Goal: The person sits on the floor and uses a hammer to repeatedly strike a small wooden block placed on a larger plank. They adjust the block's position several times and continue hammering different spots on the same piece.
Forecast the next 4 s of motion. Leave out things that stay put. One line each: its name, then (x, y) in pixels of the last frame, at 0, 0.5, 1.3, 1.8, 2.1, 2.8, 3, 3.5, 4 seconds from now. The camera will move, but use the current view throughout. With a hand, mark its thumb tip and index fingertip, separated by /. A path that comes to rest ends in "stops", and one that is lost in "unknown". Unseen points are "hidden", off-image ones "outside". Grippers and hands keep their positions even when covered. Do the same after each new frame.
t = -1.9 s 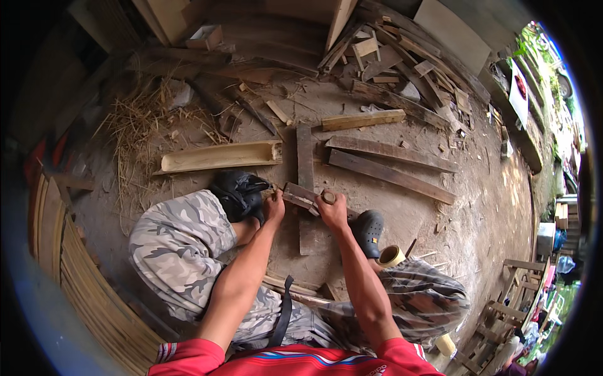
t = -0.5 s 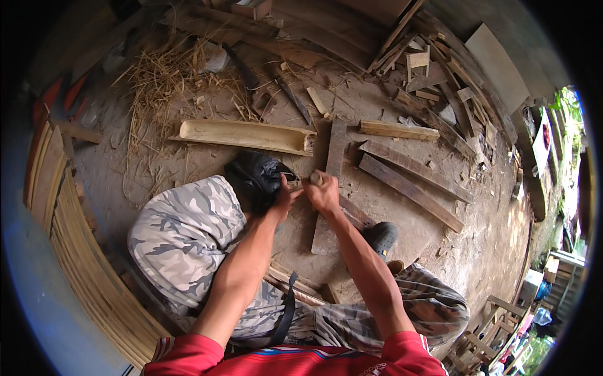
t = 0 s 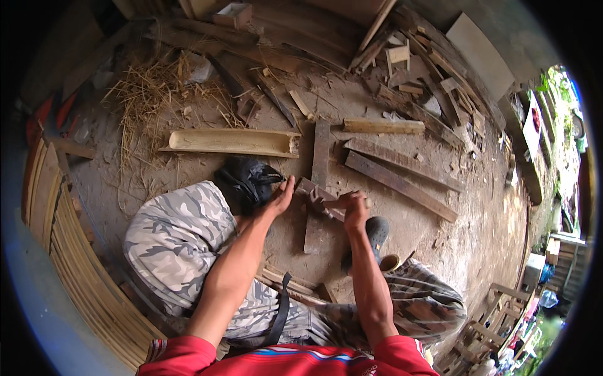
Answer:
claw hammer with wooden handle: (330, 204) (346, 242) (335, 272) (333, 262) (334, 263) (329, 260) (328, 259) (332, 255) (338, 256)
short dark brown wooden block: (325, 200) (325, 200) (349, 220) (346, 217) (349, 222) (343, 222) (338, 220) (328, 217) (330, 223)
left hand: (292, 178)/(291, 183) (316, 217)/(312, 229) (337, 202)/(329, 189) (311, 208)/(312, 185) (308, 218)/(310, 192) (293, 232)/(295, 210) (288, 235)/(285, 214) (274, 207)/(281, 221) (279, 203)/(283, 208)
right hand: (353, 198)/(349, 204) (377, 225)/(374, 235) (332, 245)/(330, 253) (321, 240)/(320, 246) (324, 242)/(323, 247) (321, 242)/(321, 247) (323, 241)/(324, 245) (326, 240)/(328, 242) (329, 242)/(330, 245)

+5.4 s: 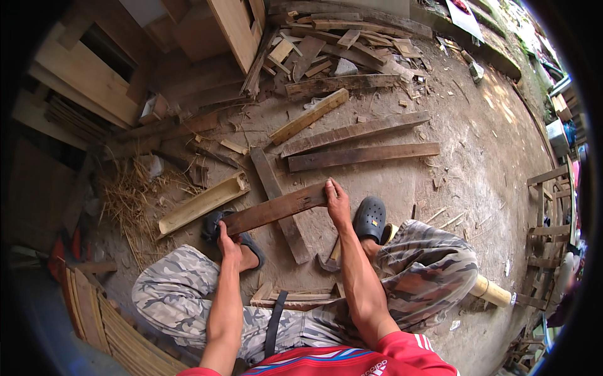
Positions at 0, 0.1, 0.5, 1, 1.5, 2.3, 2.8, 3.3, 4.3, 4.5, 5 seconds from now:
short dark brown wooden block: (276, 209) (272, 206) (287, 194) (322, 229) (317, 226) (305, 204) (310, 205) (314, 206) (303, 202) stops
light tan wooden block: (310, 116) (310, 116) (310, 116) (310, 116) (310, 116) (310, 116) (310, 116) (309, 148) (287, 218) (279, 216) (279, 224)
left hand: (219, 221)/(229, 221) (214, 223)/(224, 222) (237, 218)/(251, 220) (277, 239)/(278, 248) (280, 239)/(274, 247) (301, 219)/(288, 191) unknown
right hand: (327, 183)/(330, 179) (335, 174)/(321, 175) (325, 163)/(334, 146) (361, 207)/(365, 202) (347, 207)/(355, 195) (329, 192)/(334, 196) (308, 124)/(301, 110) (318, 154)/(306, 142) (327, 239)/(328, 223) (320, 248)/(319, 245) (296, 265)/(290, 265)

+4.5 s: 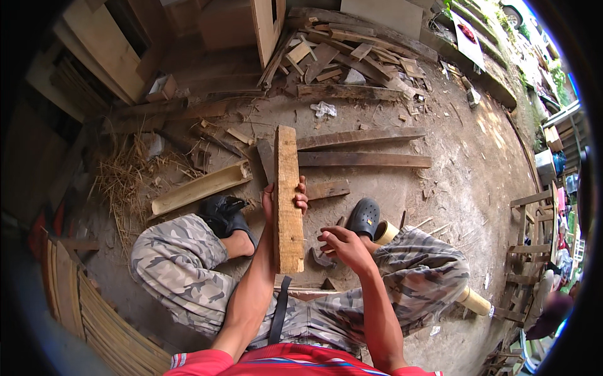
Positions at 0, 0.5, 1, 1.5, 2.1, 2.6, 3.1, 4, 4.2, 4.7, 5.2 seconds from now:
claw hammer with wooden handle: (325, 254) (325, 254) (325, 254) (325, 254) (325, 254) (325, 254) (331, 243) (338, 237) (341, 224) (317, 228) (315, 230)
light tan wooden block: (288, 200) (286, 209) (296, 195) (317, 197) (315, 214) (297, 211) (291, 212) (281, 206) (273, 215) (271, 221) (273, 221)
left hand: (273, 184)/(304, 177) (271, 188)/(300, 182) (278, 196)/(312, 185) (304, 213)/(325, 195) (311, 213)/(299, 211) (301, 241)/(279, 189) (294, 223)/(277, 201) (268, 206)/(265, 197) (258, 208)/(253, 203) (250, 219)/(244, 217) (245, 223)/(241, 220)
right hand: (325, 232)/(321, 232) (305, 245)/(295, 247) (300, 245)/(308, 237) (302, 235)/(322, 208) (318, 217)/(316, 212) (312, 212)/(294, 214) (332, 239)/(342, 239) (337, 224)/(341, 229) (358, 199)/(354, 207) (339, 211)/(337, 218) (337, 219)/(334, 224)

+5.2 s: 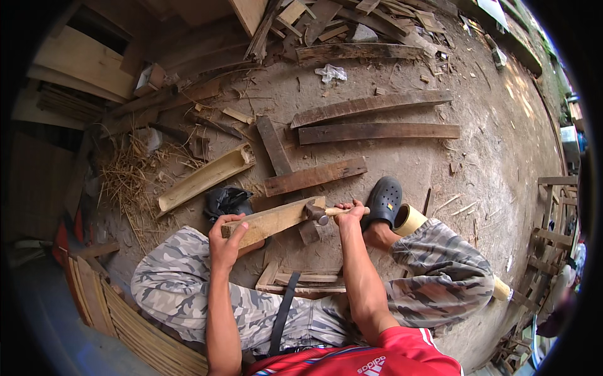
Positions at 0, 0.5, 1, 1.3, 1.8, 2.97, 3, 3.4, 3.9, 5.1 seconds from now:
claw hammer with wooden handle: (331, 212) (336, 212) (337, 206) (331, 218) (317, 220) (324, 238) (324, 238) (328, 236) (326, 237) (315, 219)
light tan wooden block: (274, 221) (274, 223) (278, 217) (276, 213) (274, 190) (276, 203) (275, 202) (276, 201) (275, 201) (286, 193)
left hand: (245, 224)/(241, 220) (242, 219)/(240, 218) (239, 209)/(239, 210) (237, 202)/(236, 204) (232, 161)/(226, 167) (248, 174)/(243, 180) (248, 174)/(243, 180) (246, 171)/(239, 176) (245, 171)/(238, 177) (252, 158)/(246, 170)
right hand: (355, 199)/(352, 205) (364, 205)/(357, 208) (357, 195)/(386, 199) (347, 204)/(357, 210) (326, 228)/(337, 231) (332, 247)/(336, 245) (332, 248)/(335, 245) (334, 246)/(335, 242) (329, 244)/(331, 239) (335, 234)/(349, 242)

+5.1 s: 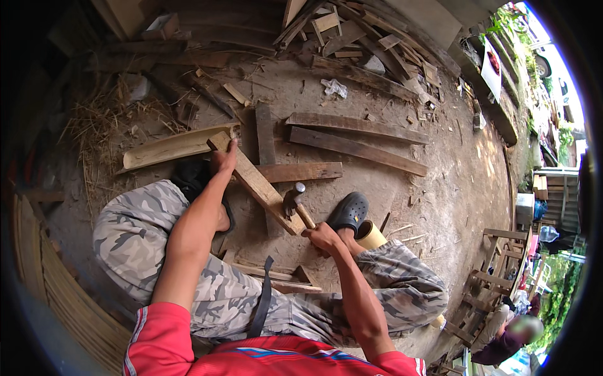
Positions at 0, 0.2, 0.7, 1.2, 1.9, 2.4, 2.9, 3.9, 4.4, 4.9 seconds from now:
claw hammer with wooden handle: (302, 211) (295, 207) (285, 210) (283, 210) (282, 230) (281, 237) (279, 249) (312, 194) (335, 192) (323, 179)
light tan wooden block: (258, 183) (252, 186) (246, 185) (243, 180) (237, 196) (238, 196) (235, 199) (243, 180) (284, 154) (298, 164)
left hand: (236, 140)/(224, 150) (224, 139)/(214, 149) (224, 138)/(213, 153) (223, 136)/(212, 152) (218, 152)/(203, 163) (221, 152)/(206, 167) (221, 154)/(207, 171) (216, 139)/(206, 148) (312, 166)/(276, 142) (316, 172)/(298, 149)
right hand: (303, 233)/(314, 243) (299, 232)/(310, 240) (291, 230)/(302, 241) (290, 229)/(300, 237) (287, 246)/(293, 246) (282, 249)/(285, 248) (277, 254)/(281, 253) (311, 210)/(318, 217) (330, 208)/(337, 211) (312, 196)/(319, 193)

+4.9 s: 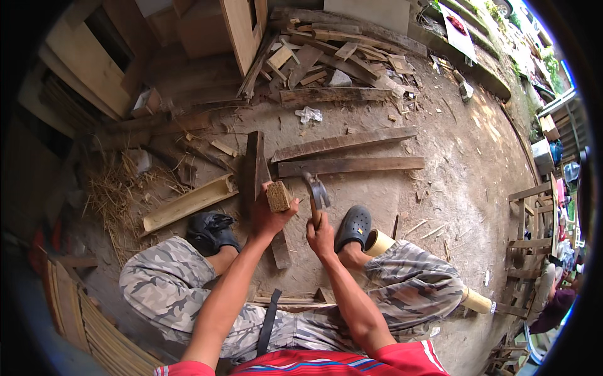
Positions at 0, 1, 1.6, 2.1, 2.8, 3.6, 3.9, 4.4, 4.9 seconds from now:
claw hammer with wooden handle: (316, 204) (313, 202) (316, 209) (317, 206) (326, 200) (318, 224) (325, 217) (315, 211) (314, 206)
light tan wooden block: (279, 197) (292, 236) (281, 236) (254, 211) (249, 208) (271, 204) (267, 199) (265, 178) (260, 179)
left hand: (297, 200)/(276, 185) (308, 238)/(291, 217) (296, 240)/(281, 219) (236, 214)/(224, 197) (231, 212)/(226, 194) (277, 204)/(259, 190) (272, 198)/(253, 184) (257, 153)/(242, 152) (248, 151)/(234, 152)
right hand: (310, 222)/(316, 217) (312, 225)/(319, 221) (313, 229)/(320, 227) (312, 220)/(315, 227) (320, 216)/(324, 221) (318, 242)/(326, 239) (320, 235)/(327, 234) (314, 227)/(321, 225) (312, 222)/(319, 222)

